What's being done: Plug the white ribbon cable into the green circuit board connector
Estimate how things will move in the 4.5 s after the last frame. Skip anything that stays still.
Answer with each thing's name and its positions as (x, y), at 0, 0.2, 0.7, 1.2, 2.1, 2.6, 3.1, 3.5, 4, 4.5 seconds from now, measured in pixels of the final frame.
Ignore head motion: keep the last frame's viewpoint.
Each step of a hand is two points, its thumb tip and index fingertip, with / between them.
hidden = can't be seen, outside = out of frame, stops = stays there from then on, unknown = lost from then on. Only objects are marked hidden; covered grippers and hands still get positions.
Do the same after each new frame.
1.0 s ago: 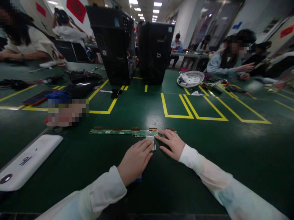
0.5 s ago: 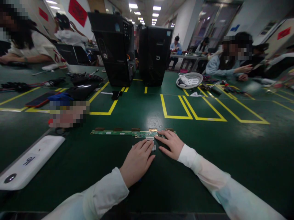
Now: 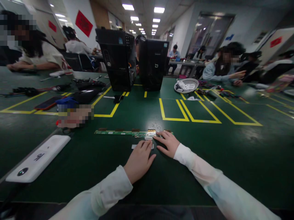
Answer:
long green circuit board: (134, 133) (135, 133) (134, 134) (135, 134) (183, 144) (232, 151) (242, 148) (241, 134) stops
white ribbon cable: (148, 141) (148, 141) (138, 154) (138, 153) (193, 168) (231, 167) (229, 151) (228, 136) (229, 138) (194, 131)
left hand: (155, 154)/(154, 143) (156, 153)/(154, 143) (131, 155)/(132, 142) (109, 157)/(108, 147) stops
right hand: (158, 146)/(153, 137) (158, 146)/(153, 137) (158, 147)/(153, 137) (151, 152)/(147, 141) (206, 169)/(198, 155) (250, 177)/(243, 162) (242, 161)/(247, 158) (239, 144)/(245, 145) (237, 142)/(243, 145) (204, 135)/(203, 130)

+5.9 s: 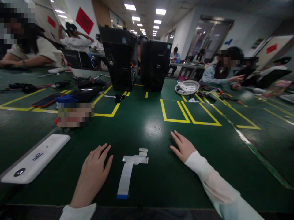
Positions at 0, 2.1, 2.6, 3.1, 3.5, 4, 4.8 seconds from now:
long green circuit board: (243, 137) hidden (225, 140) (189, 138) (155, 137) (143, 135) (139, 135)

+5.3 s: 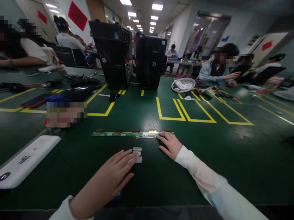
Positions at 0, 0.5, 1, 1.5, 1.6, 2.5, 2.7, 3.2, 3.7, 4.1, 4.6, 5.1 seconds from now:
long green circuit board: (134, 134) (134, 133) (134, 132) (134, 133) (134, 133) (134, 133) (134, 133) (135, 134) (135, 135) (134, 135) (161, 139) (213, 145)
white ribbon cable: (137, 156) (148, 149) (150, 147) (150, 143) (150, 143) (150, 142) (150, 142) (150, 146) (140, 155) (139, 155) (172, 162) (220, 167)
left hand: (131, 173)/(140, 157) (150, 163)/(153, 152) (153, 161)/(154, 149) (154, 160)/(154, 146) (154, 160)/(154, 145) (155, 158)/(155, 145) (156, 158)/(154, 145) (150, 155)/(151, 154) (112, 158)/(111, 160) (107, 155)/(107, 154) (107, 156)/(107, 146) (108, 156)/(107, 146)
right hand: (159, 146)/(157, 137) (160, 146)/(157, 137) (159, 146)/(156, 137) (158, 147)/(154, 137) (158, 148)/(154, 137) (158, 149)/(154, 137) (158, 149)/(154, 137) (158, 148)/(154, 137) (157, 147)/(153, 138) (152, 154)/(147, 142) (183, 160)/(176, 148) (236, 174)/(228, 160)

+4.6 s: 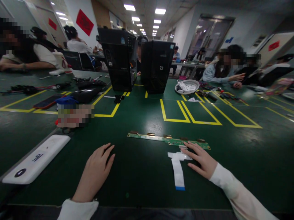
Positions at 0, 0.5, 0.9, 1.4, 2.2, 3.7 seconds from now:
long green circuit board: (167, 140) (219, 148) (236, 148) (244, 145) (240, 136) (240, 136)
white ribbon cable: (177, 164) (227, 171) (235, 164) (231, 146) (221, 141) (125, 167)
right hand: (189, 163)/(181, 150) (244, 179)/(235, 164) (259, 181)/(247, 165) (238, 155)/(244, 153) (229, 148)/(231, 145) (142, 167)/(136, 153)

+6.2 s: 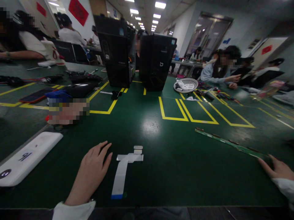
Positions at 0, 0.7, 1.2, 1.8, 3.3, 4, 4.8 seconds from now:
long green circuit board: (230, 143) (156, 128) (137, 129) stops
white ribbon cable: (123, 166) (123, 166) (123, 166) (123, 166) (150, 138) stops
left hand: (112, 154)/(110, 144) (111, 154)/(110, 144) (111, 153)/(110, 144) (111, 154)/(110, 144) (154, 153)/(156, 142) stops
right hand: (260, 159)/(266, 149) (187, 136)/(184, 128) (164, 139)/(163, 130) (158, 139)/(155, 132) (158, 142)/(155, 132) stops

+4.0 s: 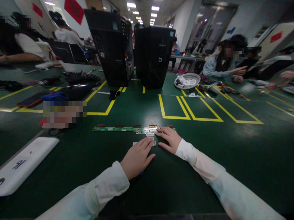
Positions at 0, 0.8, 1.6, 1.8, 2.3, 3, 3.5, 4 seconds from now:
white ribbon cable: (150, 139) (151, 139) (151, 138) (151, 138) (151, 138) (140, 150) stops
left hand: (155, 155)/(155, 142) (155, 154)/(154, 141) (154, 153)/(155, 141) (154, 152)/(155, 141) (156, 152)/(156, 141) (120, 159)/(122, 147) (103, 161)/(102, 149) (103, 159)/(102, 148)
right hand: (159, 143)/(155, 134) (159, 143)/(155, 134) (159, 145)/(155, 134) (159, 145)/(155, 134) (159, 145)/(155, 134) (159, 143)/(154, 133) (158, 146)/(152, 136) (154, 150)/(149, 139)

